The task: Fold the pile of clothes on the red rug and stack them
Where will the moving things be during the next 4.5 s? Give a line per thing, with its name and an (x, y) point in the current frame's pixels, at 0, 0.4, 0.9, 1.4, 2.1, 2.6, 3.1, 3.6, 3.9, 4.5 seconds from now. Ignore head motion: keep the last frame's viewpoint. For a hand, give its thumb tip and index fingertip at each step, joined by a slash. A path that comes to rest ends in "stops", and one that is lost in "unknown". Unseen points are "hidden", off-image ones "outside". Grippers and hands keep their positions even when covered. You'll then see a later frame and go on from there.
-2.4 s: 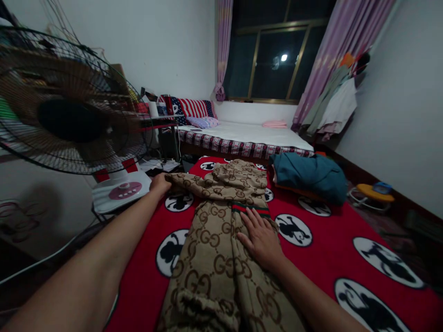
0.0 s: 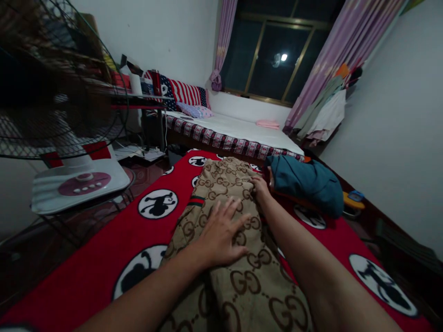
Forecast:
beige monogram-patterned jacket: (227, 231) (229, 238) (228, 264) (230, 285) (231, 291) (226, 270) (230, 265) (232, 192) (232, 205) (227, 259)
left hand: (247, 251)/(252, 219) (242, 248)/(242, 213) (237, 237)/(238, 213) outside/(239, 310) outside (136, 304)/(182, 287) outside (210, 171)/(207, 181) (207, 214)/(202, 201) (223, 206)/(213, 187)

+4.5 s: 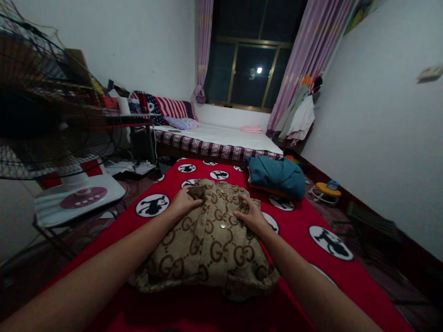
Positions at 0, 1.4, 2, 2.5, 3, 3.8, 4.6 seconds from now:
beige monogram-patterned jacket: (211, 238) (221, 228) (223, 227) (224, 227) (222, 221) (222, 225) (221, 225)
left hand: (205, 198)/(197, 186) (219, 187)/(217, 182) (219, 190)/(217, 181) (228, 188)/(226, 184) (226, 203)/(226, 198) (208, 185)/(195, 186) (207, 187)/(195, 187)
right hand: (237, 209)/(240, 194) (237, 193)/(243, 189) (239, 196)/(247, 191) unknown

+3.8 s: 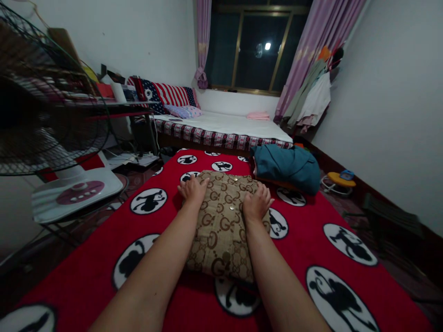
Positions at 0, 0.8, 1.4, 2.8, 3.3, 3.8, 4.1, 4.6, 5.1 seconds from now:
beige monogram-patterned jacket: (224, 221) (223, 221) (226, 225) (226, 216) (218, 193) (253, 222) (250, 225) (246, 226) (249, 237)
left hand: (208, 178)/(194, 178) (207, 180)/(195, 180) (213, 192)/(212, 191) (190, 220)/(188, 206) (203, 203)/(200, 196) (241, 244)/(241, 227) (240, 238)/(240, 219) (209, 222)/(203, 204) (214, 206)/(211, 207)
right hand: (252, 194)/(259, 184) (248, 195)/(250, 188) (234, 188)/(229, 191) (205, 190)/(205, 189) (239, 152)/(232, 161) (290, 203)/(287, 203) (282, 209)/(289, 200) (276, 211)/(280, 195) (251, 231)/(248, 223)

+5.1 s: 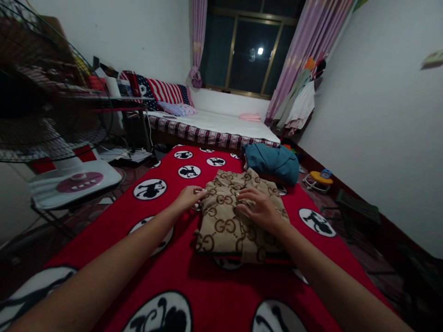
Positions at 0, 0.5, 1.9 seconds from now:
left hand: (211, 192)/(207, 194) (214, 177)/(210, 179) (238, 205)/(234, 194)
right hand: (240, 209)/(239, 203) (212, 243)/(216, 245) (260, 208)/(261, 197)

